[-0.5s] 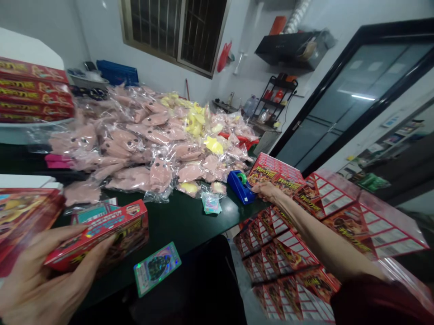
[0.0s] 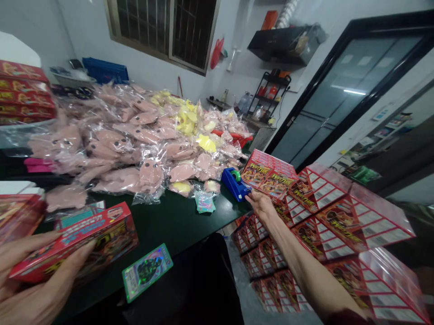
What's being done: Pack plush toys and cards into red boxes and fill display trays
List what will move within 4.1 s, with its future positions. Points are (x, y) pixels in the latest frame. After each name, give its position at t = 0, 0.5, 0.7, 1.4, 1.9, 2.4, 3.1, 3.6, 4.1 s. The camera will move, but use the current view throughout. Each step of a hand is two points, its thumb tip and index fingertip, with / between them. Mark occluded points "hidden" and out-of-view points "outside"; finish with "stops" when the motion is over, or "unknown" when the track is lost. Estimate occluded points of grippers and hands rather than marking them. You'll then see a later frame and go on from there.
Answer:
red printed toy box: hidden (92, 246) (86, 251) (64, 267) (73, 261) (75, 258) (93, 245) hidden hidden
right hand: (251, 189)/(249, 189) (244, 200)/(243, 204) (204, 224)/(205, 225) (89, 269)/(82, 249) (88, 250)/(93, 253) (82, 249)/(125, 213) (86, 245)/(129, 213) (189, 224)/(186, 217) (282, 190)/(282, 189)

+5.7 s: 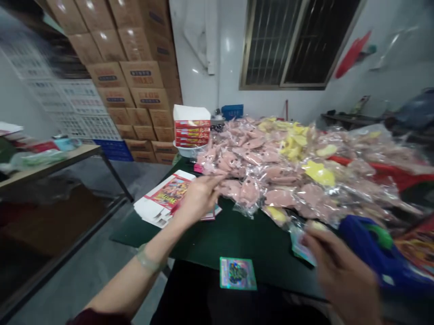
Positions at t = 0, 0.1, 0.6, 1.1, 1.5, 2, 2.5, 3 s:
red printed toy box: (168, 192) (176, 191) (172, 194) (204, 212) (203, 213) (209, 214) (213, 216) (213, 217)
left hand: (222, 191)/(224, 183) (189, 192)/(185, 182) (173, 203)/(153, 186) (193, 209)/(189, 209) (199, 216)/(193, 208) (191, 203)/(193, 200) (196, 196)/(195, 193) (200, 203)/(202, 195)

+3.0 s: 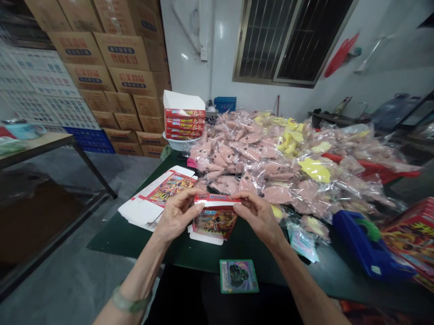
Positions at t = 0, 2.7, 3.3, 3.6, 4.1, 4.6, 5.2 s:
red printed toy box: (214, 218) hidden (208, 223) (205, 230) (207, 229) (214, 222) (211, 211)
green-bordered holographic card: (239, 275) (239, 275) (239, 275) (239, 275) (239, 275) (239, 275) (272, 223)
right hand: (234, 205)/(231, 200) (392, 268)/(390, 274) (221, 213)/(219, 226) (220, 215)/(222, 232) (217, 216)/(220, 230) (216, 214)/(217, 229) (261, 233)/(265, 215)

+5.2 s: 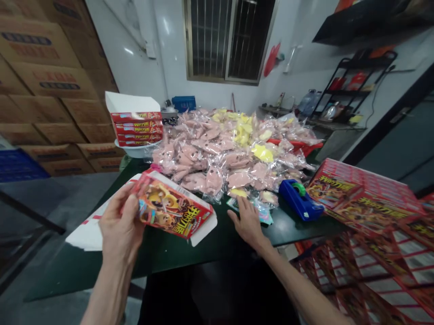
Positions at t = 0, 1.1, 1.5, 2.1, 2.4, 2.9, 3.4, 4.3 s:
red printed toy box: (173, 209) hidden hidden (201, 250) (202, 249) (207, 249) (190, 225) (189, 226)
yellow plush toy in clear bag: hidden (260, 173) (276, 158) (236, 212) (211, 218) (198, 214) (183, 209) hidden
right hand: (228, 217)/(230, 201) (259, 181)/(260, 170) (286, 157)/(278, 157) (225, 200)/(218, 193) (203, 211)/(207, 215) (195, 220)/(190, 222) (197, 210)/(186, 207) (190, 218)/(181, 218)

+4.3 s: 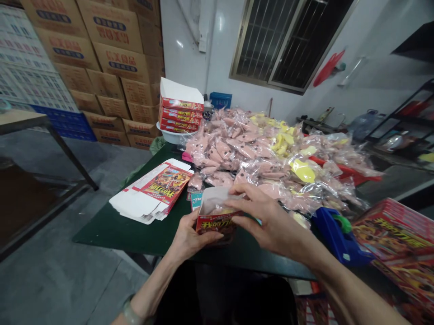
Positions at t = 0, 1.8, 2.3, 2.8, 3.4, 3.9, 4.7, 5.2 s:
red printed toy box: (217, 223) hidden (177, 222) (205, 226) (235, 238) (231, 237) (224, 227) (224, 227)
colorful trading card: hidden (293, 231) (292, 230) (319, 233) (263, 234) hidden hidden hidden
right hand: (230, 218)/(220, 215) (322, 253)/(321, 259) (294, 240)/(301, 247) (328, 230)/(327, 236) (278, 236)/(265, 237) (230, 252)/(233, 223) (243, 226)/(242, 211) (248, 224)/(243, 217)

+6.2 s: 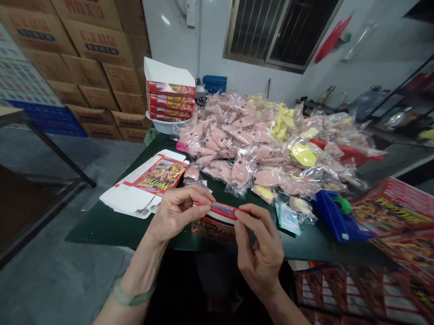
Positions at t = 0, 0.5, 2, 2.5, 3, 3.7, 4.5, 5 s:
red printed toy box: (216, 221) (218, 216) hidden hidden (218, 212) (224, 220) (226, 220) (303, 205)
left hand: (209, 208)/(210, 208) (216, 228)/(210, 210) unknown
right hand: (242, 224)/(234, 215) (237, 227)/(236, 213) (359, 212)/(356, 213) (371, 223)/(365, 222) (356, 234)/(353, 235) (235, 223)/(253, 210) (229, 217)/(246, 222) (371, 231)/(354, 224)

